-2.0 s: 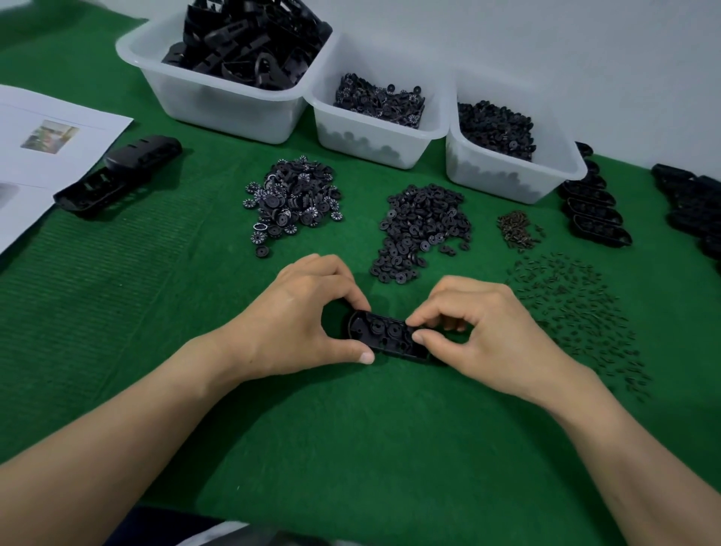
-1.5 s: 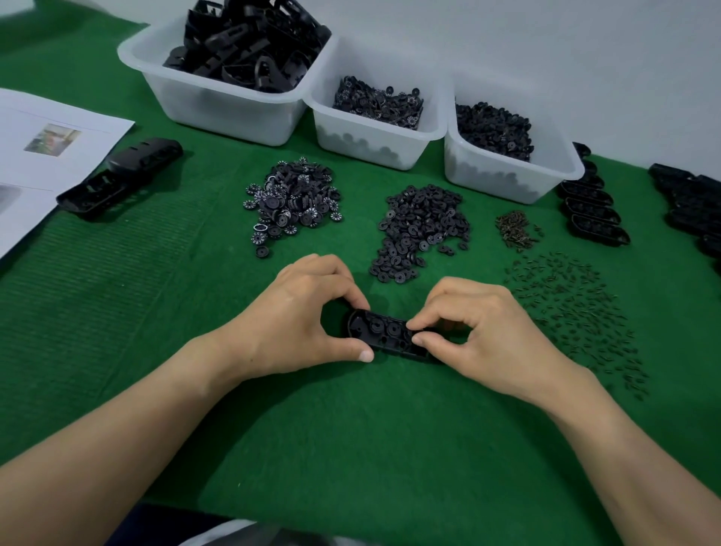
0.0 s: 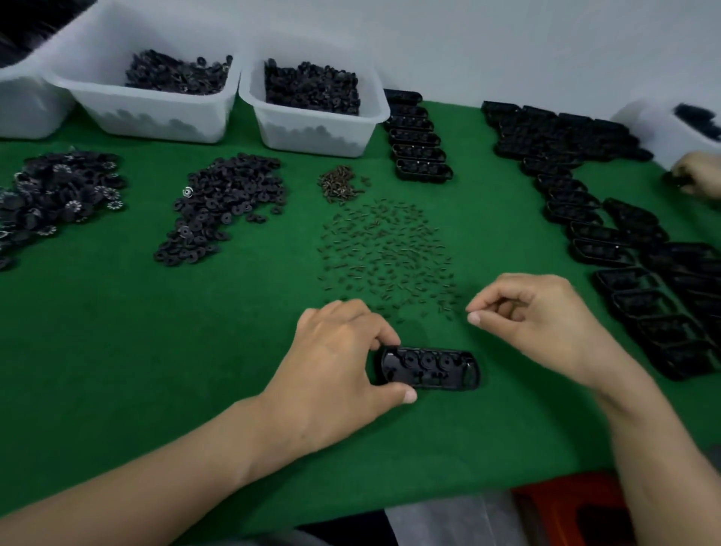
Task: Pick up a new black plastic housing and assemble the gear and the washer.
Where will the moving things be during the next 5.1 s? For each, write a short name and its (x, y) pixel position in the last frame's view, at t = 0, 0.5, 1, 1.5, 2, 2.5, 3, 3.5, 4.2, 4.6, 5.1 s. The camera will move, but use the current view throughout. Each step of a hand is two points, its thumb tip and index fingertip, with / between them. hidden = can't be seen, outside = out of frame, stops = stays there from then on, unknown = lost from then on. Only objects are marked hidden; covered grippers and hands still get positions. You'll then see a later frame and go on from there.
left hand: (427, 393)/(406, 341) (427, 394)/(401, 344) (422, 391)/(398, 346) (425, 390)/(400, 348) (425, 393)/(399, 348) (425, 392)/(399, 349) (423, 391)/(399, 349) (424, 391)/(400, 348) (424, 387)/(396, 350) stops
right hand: (465, 320)/(468, 321) (452, 320)/(451, 324) (413, 352)/(413, 355) (450, 303)/(440, 298) (437, 318)/(437, 323) (434, 302)/(426, 297) (442, 323)/(445, 325) (428, 355)/(428, 359) (415, 318)/(416, 324) (443, 356)/(442, 354) (448, 354)/(451, 347)

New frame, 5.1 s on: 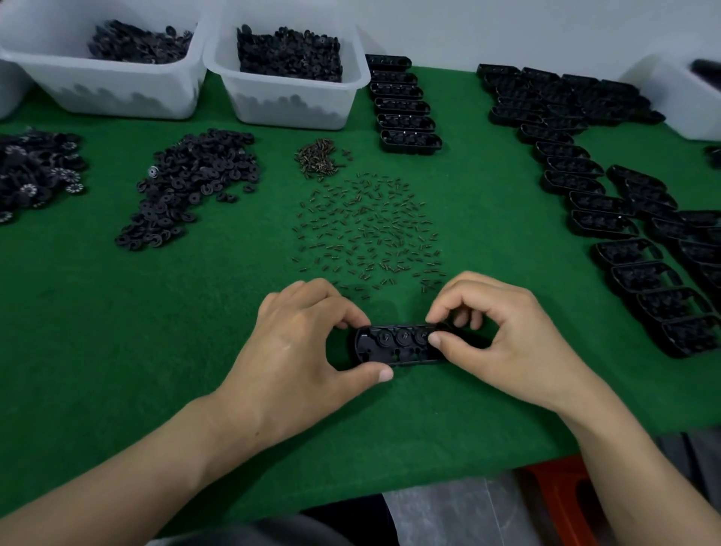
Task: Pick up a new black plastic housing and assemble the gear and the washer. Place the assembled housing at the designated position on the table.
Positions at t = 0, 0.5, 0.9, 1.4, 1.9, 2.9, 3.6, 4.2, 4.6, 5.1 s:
black plastic housing: (406, 344) (405, 345) (408, 304) (427, 162) (414, 157) (404, 158) stops
left hand: (397, 372)/(371, 336) (399, 375)/(371, 335) (396, 326)/(380, 280) (377, 164)/(385, 140) (363, 134)/(382, 134) outside outside outside outside outside
right hand: (428, 336)/(430, 329) (438, 358)/(440, 344) (429, 329)/(435, 327) (440, 178)/(445, 180) (430, 171)/(433, 171) outside outside outside outside (11, 216)/outside

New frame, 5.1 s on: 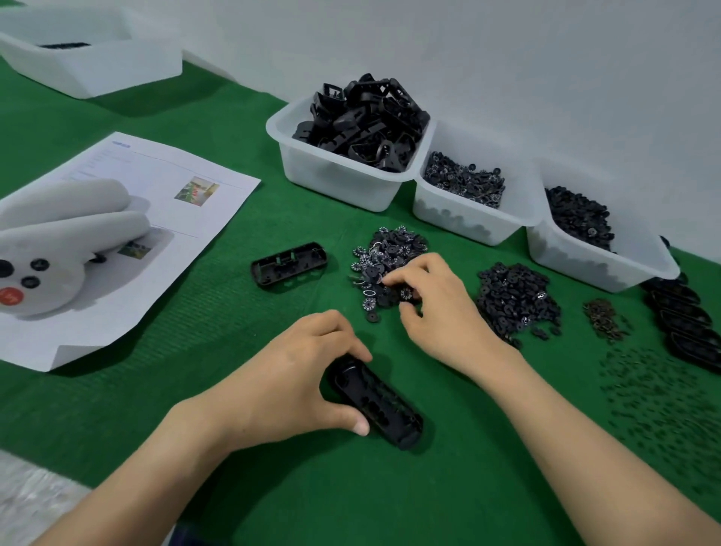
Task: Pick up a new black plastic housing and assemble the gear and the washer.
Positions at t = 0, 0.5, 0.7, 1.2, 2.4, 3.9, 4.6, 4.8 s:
black plastic housing: (376, 401) (375, 373) (376, 375) (381, 381) (383, 383) stops
small black gear: hidden hidden hidden hidden (391, 334) (380, 375) hidden hidden
left hand: (378, 436)/(382, 363) (375, 411)/(359, 352) (372, 404)/(360, 357) (374, 410)/(363, 357) (377, 411)/(361, 360) (374, 406)/(358, 358) stops
right hand: (403, 299)/(378, 276) (427, 336)/(414, 331) (406, 343)/(406, 334) (396, 345)/(402, 338) (398, 335)/(395, 332) (380, 380)/(367, 370) (409, 339)/(411, 333) (408, 341)/(406, 335)

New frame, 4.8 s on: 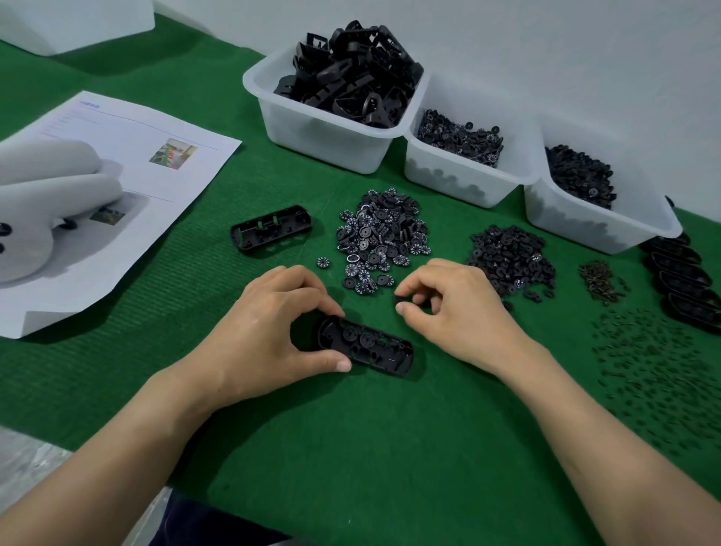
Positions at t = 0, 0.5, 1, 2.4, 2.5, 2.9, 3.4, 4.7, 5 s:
black plastic housing: (365, 346) (364, 346) (412, 362) (485, 376) (485, 377) (491, 378) stops
small black gear: (401, 301) (383, 342) hidden hidden hidden hidden hidden hidden hidden
left hand: (356, 365)/(346, 321) (365, 370)/(346, 322) (410, 386)/(391, 334) (490, 404)/(459, 354) (490, 403)/(458, 354) (491, 403)/(461, 354) (492, 401)/(462, 348) (492, 396)/(461, 352) (482, 397)/(462, 351)
right hand: (396, 305)/(395, 298) (385, 350)/(373, 338) (503, 306)/(494, 301) (474, 369)/(466, 361) (472, 370)/(463, 363) (470, 323)/(470, 313) (470, 336)/(467, 328) (498, 326)/(484, 308) (461, 310)/(447, 297)

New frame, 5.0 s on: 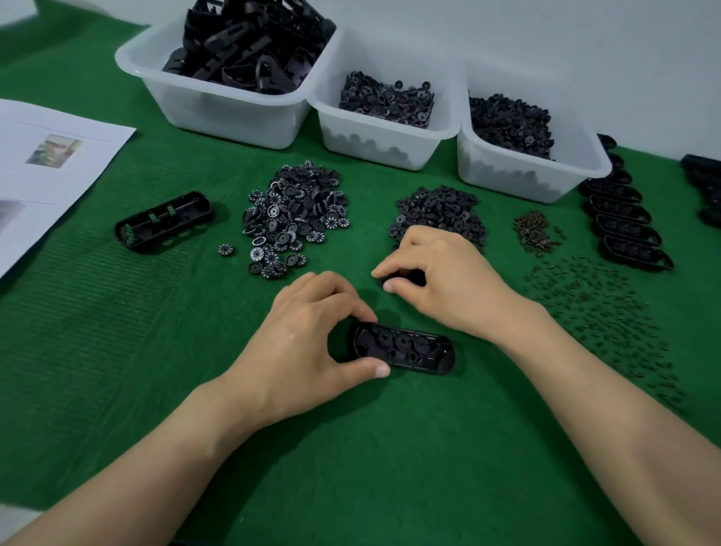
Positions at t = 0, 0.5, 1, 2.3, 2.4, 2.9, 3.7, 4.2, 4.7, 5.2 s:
black plastic housing: (403, 348) (402, 346) (406, 350) (674, 462) stops
small black washer: (383, 280) (420, 340) (427, 348) hidden hidden hidden hidden hidden hidden hidden
left hand: (392, 369)/(376, 323) (396, 367)/(377, 323) (400, 371)/(382, 324) (690, 495)/(625, 422) (693, 496)/(628, 425) (685, 492)/(625, 433) (690, 494)/(624, 432) (683, 493)/(624, 433) (692, 492)/(624, 434) (686, 494)/(623, 434)
right hand: (378, 280)/(365, 269) (424, 346)/(411, 332) (454, 332)/(428, 332) (674, 417)/(684, 423) (682, 419)/(695, 430) (644, 443)/(644, 445) (656, 407)/(649, 404) (652, 451)/(655, 451) (656, 444)/(663, 448) (652, 445)/(666, 445)

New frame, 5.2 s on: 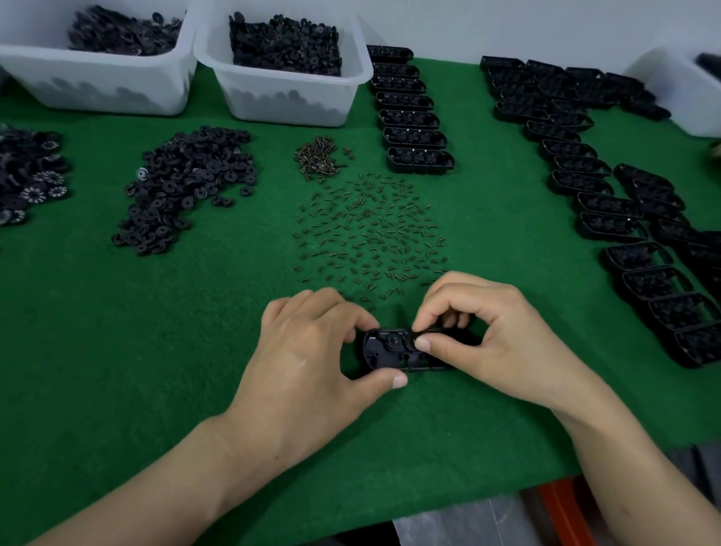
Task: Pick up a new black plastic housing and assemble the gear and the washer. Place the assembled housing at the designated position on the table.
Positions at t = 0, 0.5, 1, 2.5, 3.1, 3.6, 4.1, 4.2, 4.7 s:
black plastic housing: (413, 349) (415, 349) (415, 350) (411, 332) (425, 228) (471, 89) (441, 54) (438, 56) hidden
left hand: (415, 379)/(383, 339) (415, 378)/(385, 338) (416, 378)/(384, 338) (412, 362)/(380, 321) (407, 233)/(392, 188) (440, 102)/(447, 79) (445, 66)/(444, 69) (444, 76)/(440, 71) (456, 43)/(485, 26)
right hand: (415, 340)/(416, 337) (462, 286)/(456, 285) (438, 299)/(441, 305) (430, 357)/(432, 338) (443, 250)/(448, 248) (482, 105)/(486, 103) (454, 72)/(454, 75) (453, 72)/(451, 72) (463, 43)/(454, 46)

